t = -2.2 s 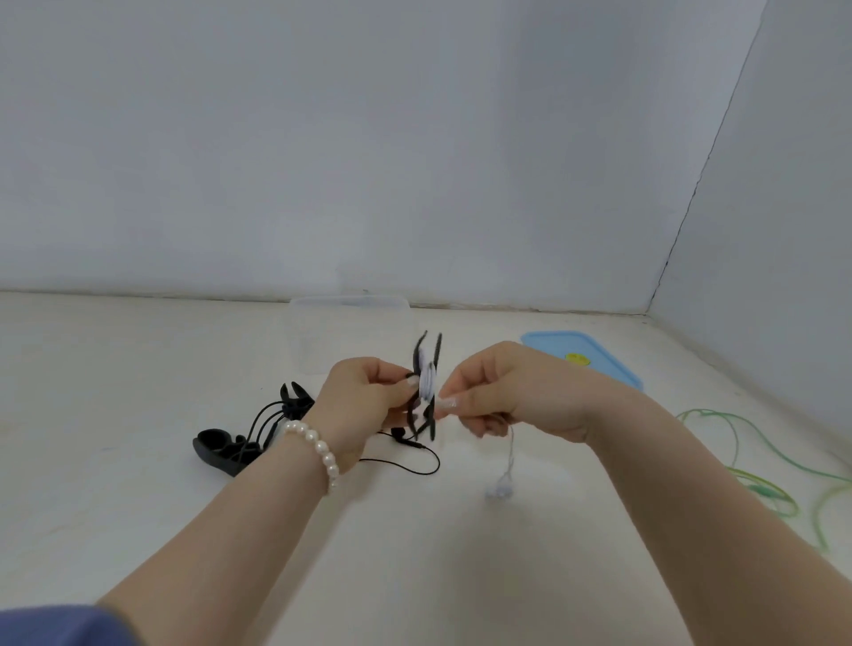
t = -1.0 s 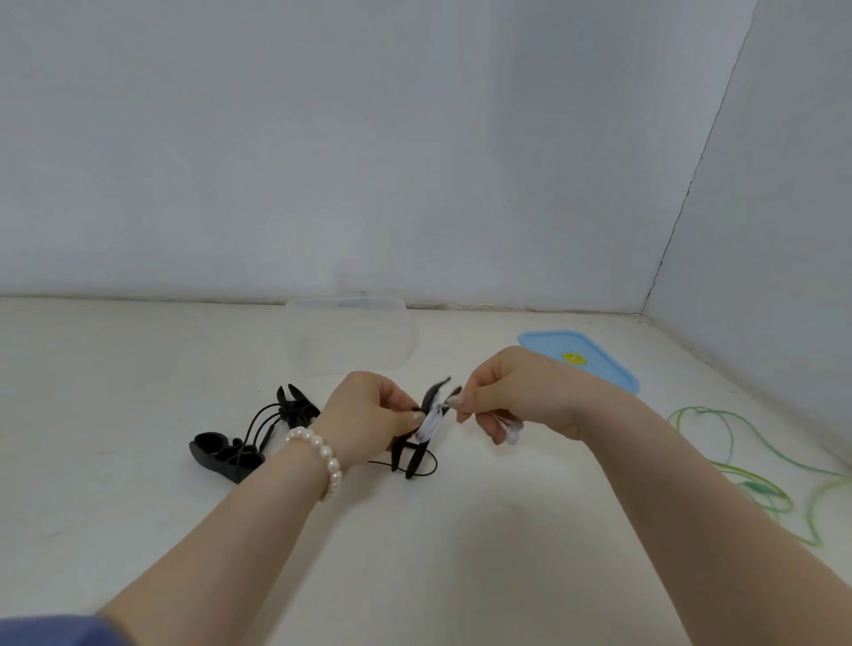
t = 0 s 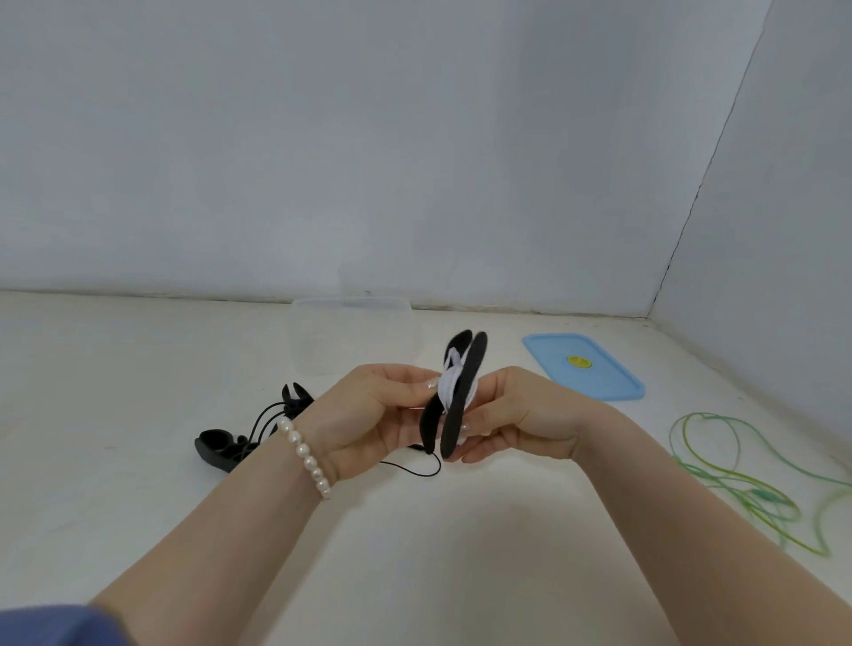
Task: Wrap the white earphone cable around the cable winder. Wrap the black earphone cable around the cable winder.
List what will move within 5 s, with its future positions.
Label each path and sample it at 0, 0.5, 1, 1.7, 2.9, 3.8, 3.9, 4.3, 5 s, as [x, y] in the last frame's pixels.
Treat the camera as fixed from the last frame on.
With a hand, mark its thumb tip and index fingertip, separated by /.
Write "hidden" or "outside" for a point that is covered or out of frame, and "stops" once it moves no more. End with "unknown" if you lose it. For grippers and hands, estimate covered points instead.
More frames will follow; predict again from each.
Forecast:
white earphones: [451, 385] [456, 424] [441, 426] [399, 330] [424, 352] [406, 351] stops
black cable winder: [454, 394] [454, 429] [434, 432] [390, 341] [424, 346] [406, 343] stops
black earphones: [418, 462] [418, 462] [418, 462] [418, 462] [418, 462] [334, 434] [343, 428] [347, 410] [421, 439]
black cable winder: [297, 400] [297, 400] [297, 400] [297, 400] hidden [312, 412] [326, 409] [313, 357] [418, 345]
left hand: [445, 390]/[469, 397] [445, 420]/[455, 422] [428, 420]/[433, 419] [394, 345]/[404, 332] [416, 344]/[413, 326] [270, 389]/[322, 386] [290, 402]/[329, 400] [315, 377]/[321, 353] [434, 360]/[416, 331]
right hand: [457, 436]/[441, 432] [471, 442]/[461, 435] [446, 396]/[431, 408] [407, 333]/[397, 327] [438, 358]/[432, 357] [419, 410]/[413, 403] [416, 420]/[410, 410] [457, 419]/[444, 414] [420, 385]/[423, 351]

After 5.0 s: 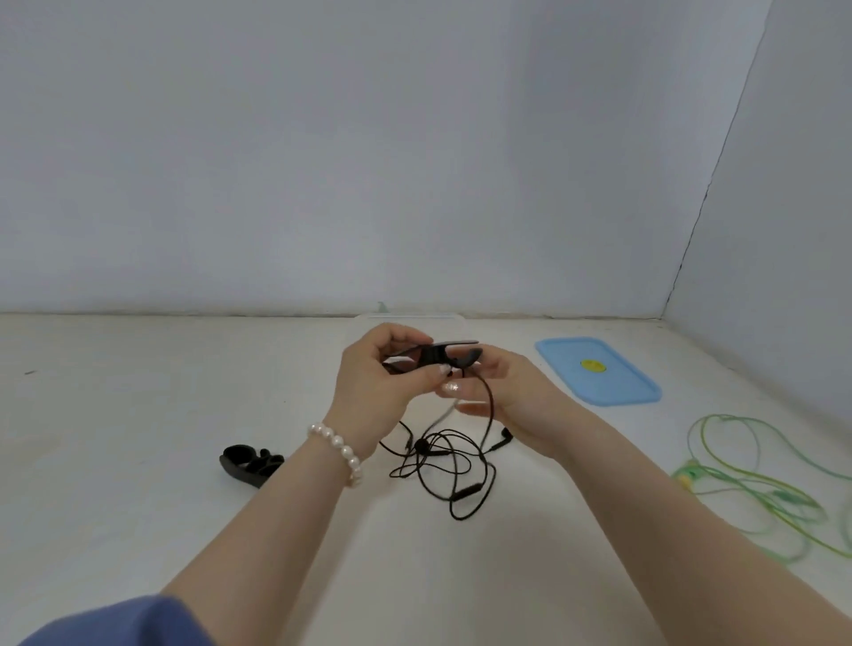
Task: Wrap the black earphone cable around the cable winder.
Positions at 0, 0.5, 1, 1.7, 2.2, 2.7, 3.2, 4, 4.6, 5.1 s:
black earphones: [446, 453] [468, 394] [478, 428] [457, 397] [441, 373] [470, 383] [482, 365] [455, 394] [515, 427] [547, 413]
black cable winder: [434, 357] [412, 361] [439, 338] [380, 325] [286, 299] [280, 299] [291, 302] [319, 311] [443, 375] [482, 394]
left hand: [450, 370]/[431, 343] [412, 386]/[420, 375] [447, 341]/[460, 341] [384, 320]/[395, 331] [286, 290]/[306, 299] [273, 289]/[299, 298] [287, 295]/[296, 303] [319, 298]/[337, 302] [450, 367]/[444, 391] [486, 407]/[493, 392]
right hand: [437, 395]/[438, 361] [567, 308]/[563, 319] [502, 335]/[498, 343] [586, 294]/[575, 337] [616, 306]/[586, 357] [583, 327]/[611, 359] [651, 378]/[640, 367] [452, 489]/[457, 471] [500, 382]/[504, 381] [509, 331]/[521, 343]

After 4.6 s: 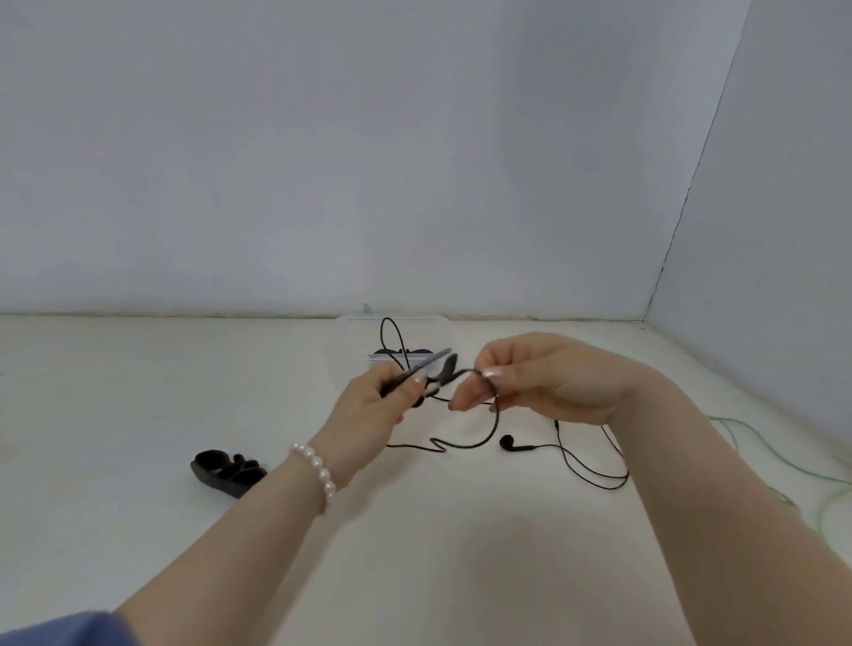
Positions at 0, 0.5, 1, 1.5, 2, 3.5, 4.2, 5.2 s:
black earphones: [493, 429] [525, 415] [506, 424] [481, 438] [482, 456] [466, 454] [462, 453] [433, 452]
black cable winder: [421, 377] [456, 396] [449, 412] [427, 393] [439, 407] [437, 425] [431, 403] [393, 367]
left hand: [429, 369]/[424, 393] [463, 409]/[471, 394] [455, 428]/[453, 428] [433, 380]/[446, 383] [451, 388]/[469, 397] [438, 419]/[442, 424] [423, 390]/[421, 404] [392, 358]/[401, 379]
right hand: [478, 384]/[483, 383] [489, 332]/[501, 344] [480, 342]/[477, 356] [455, 376]/[444, 381] [456, 379]/[447, 376] [464, 382]/[476, 397] [460, 373]/[466, 382] [407, 392]/[415, 410]

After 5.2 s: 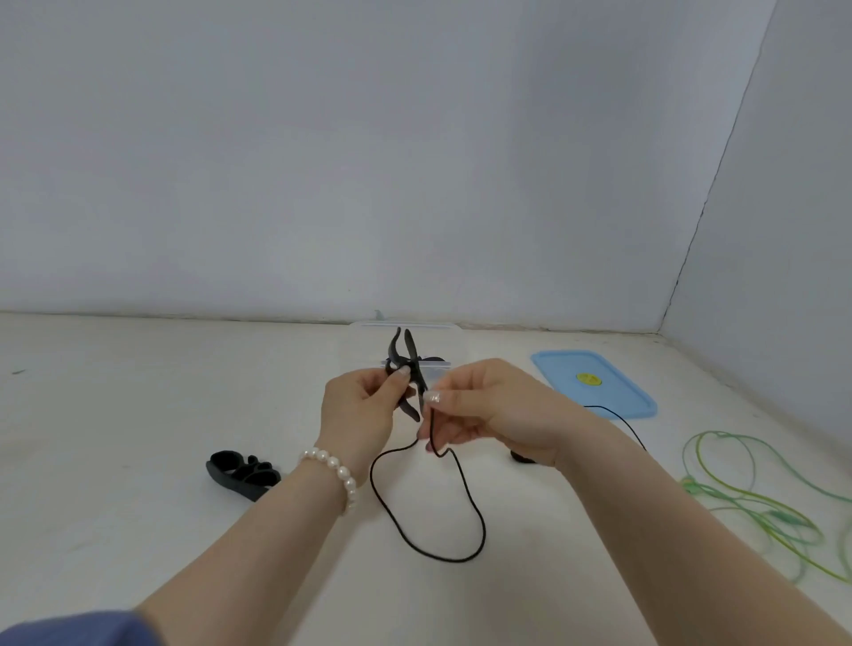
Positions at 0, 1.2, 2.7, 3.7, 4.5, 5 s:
black earphones: [446, 459] [508, 464] [447, 456] [509, 443] [486, 471] [522, 441]
black cable winder: [407, 373] [466, 414] [420, 379] [446, 433] [458, 396] [450, 446]
left hand: [406, 365]/[415, 385] [461, 407]/[473, 412] [417, 371]/[421, 389] [447, 423]/[436, 428] [453, 395]/[455, 405] [450, 436]/[437, 439]
right hand: [422, 399]/[429, 416] [470, 418]/[487, 432] [425, 456]/[427, 480] [486, 389]/[477, 400] [449, 455]/[461, 477] [486, 413]/[493, 415]

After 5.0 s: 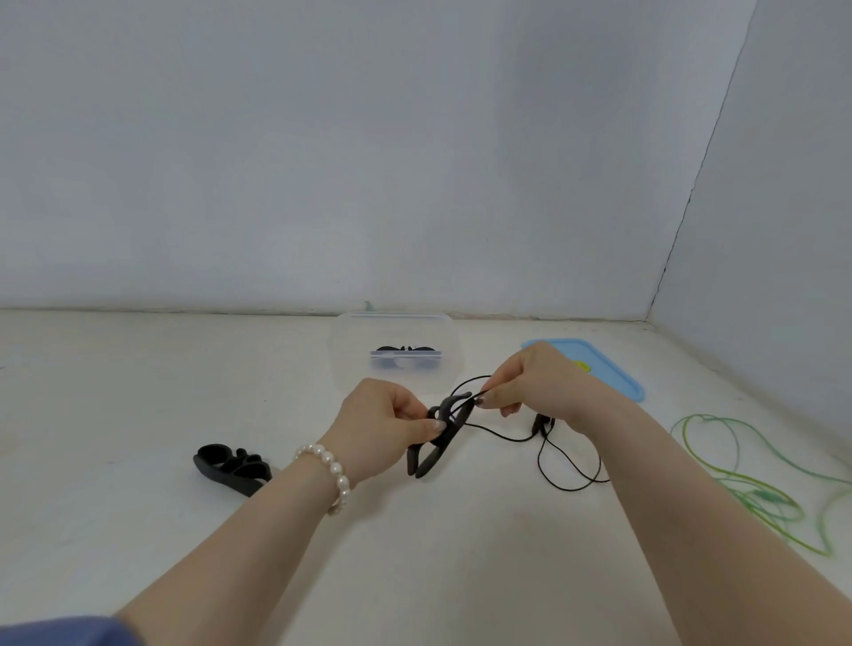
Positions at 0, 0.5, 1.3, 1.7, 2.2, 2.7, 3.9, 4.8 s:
black earphones: [513, 428] [440, 408] [538, 441] [542, 437] [431, 412] [504, 447] [489, 431] [465, 402]
black cable winder: [441, 434] [420, 369] [438, 440] [442, 442] [420, 369] [463, 464] [458, 415] [430, 423]
left hand: [440, 425]/[428, 428] [416, 364]/[416, 375] [438, 431]/[421, 431] [441, 432]/[426, 434] [415, 366]/[418, 381] [462, 456]/[455, 456] [456, 418]/[457, 422] [432, 413]/[420, 422]
right hand: [476, 401]/[483, 402] [422, 451]/[413, 469] [473, 409]/[477, 415] [470, 393]/[483, 401] [419, 440]/[414, 463] [480, 451]/[483, 448] [466, 426]/[467, 429] [474, 382]/[479, 395]

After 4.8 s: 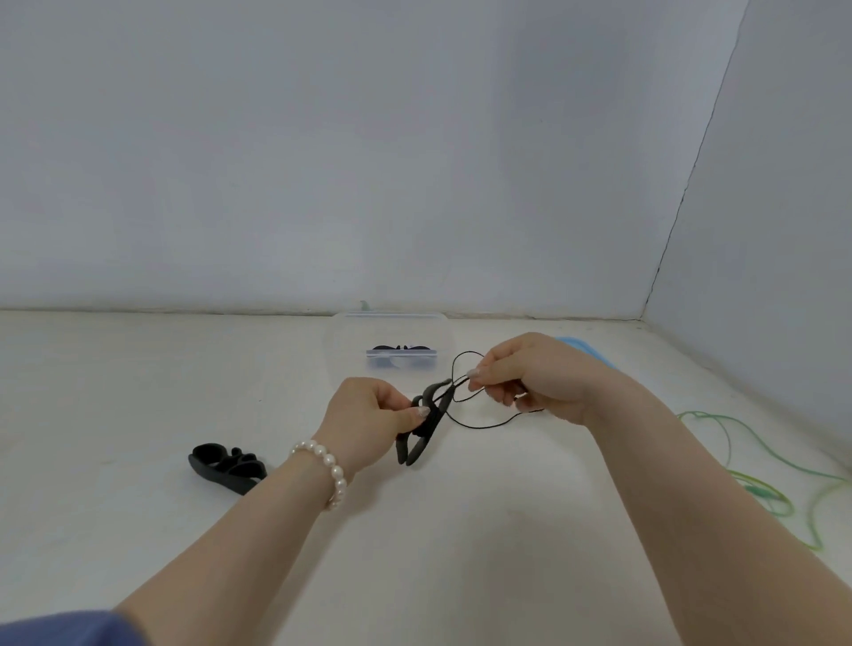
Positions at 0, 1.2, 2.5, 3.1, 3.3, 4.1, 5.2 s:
black earphones: [459, 400] [455, 412] [422, 375] [440, 454] [423, 433] [444, 406] [410, 388]
black cable winder: [425, 421] [449, 415] [418, 372] [433, 457] [417, 436] [440, 409] [403, 376]
left hand: [427, 411]/[415, 420] [443, 406]/[435, 418] [414, 369]/[412, 385] [435, 445]/[424, 449] [421, 422]/[405, 430] [428, 406]/[423, 416] [398, 371]/[394, 384]
right hand: [468, 380]/[473, 393] [447, 436]/[453, 447] [403, 441]/[421, 461] [474, 429]/[479, 427] [449, 408]/[460, 411] [431, 443]/[440, 456] [411, 426]/[405, 441]

